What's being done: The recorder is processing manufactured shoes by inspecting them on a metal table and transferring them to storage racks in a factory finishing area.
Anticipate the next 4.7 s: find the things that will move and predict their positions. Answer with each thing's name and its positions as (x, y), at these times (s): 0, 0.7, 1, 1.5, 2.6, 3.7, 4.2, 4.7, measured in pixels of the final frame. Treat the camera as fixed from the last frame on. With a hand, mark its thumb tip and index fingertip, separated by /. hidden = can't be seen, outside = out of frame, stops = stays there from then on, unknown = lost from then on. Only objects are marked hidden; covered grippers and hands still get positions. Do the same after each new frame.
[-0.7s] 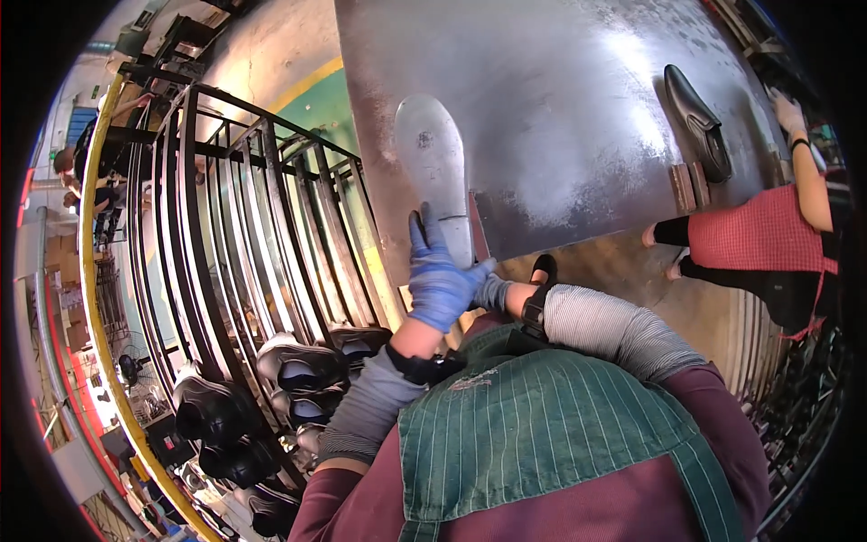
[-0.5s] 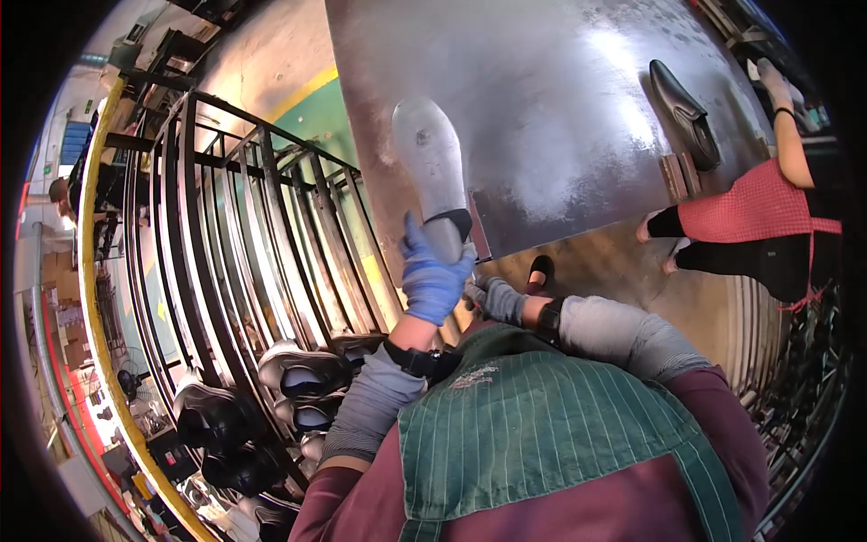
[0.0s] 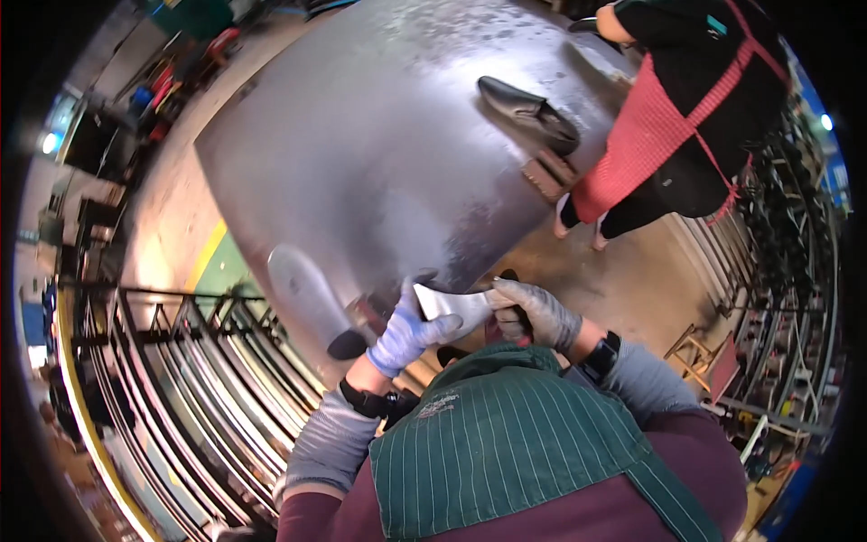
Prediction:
black leather loafer: (528, 114) (519, 110) (434, 79) (246, 217) (351, 314) (288, 208) (383, 28) (444, 1)
metal heel piece with red handle: (458, 310) (612, 137) (499, 77) (250, 235) (384, 364) (322, 282) (376, 75) (432, 42)
left hand: (453, 315)/(434, 271) (506, 131)/(501, 137) (456, 148)/(428, 130) (217, 233)/(245, 220) (383, 336)/(364, 299) (323, 280)/(328, 276) (381, 94)/(384, 92) (528, 146)/(544, 154)
right hand: (502, 281)/(485, 305) (634, 200)/(613, 207) (524, 133)/(521, 139) (282, 234)/(285, 241) (379, 379)/(383, 366) (363, 314)/(358, 269) (499, 290)/(513, 270) (560, 339)/(567, 326)

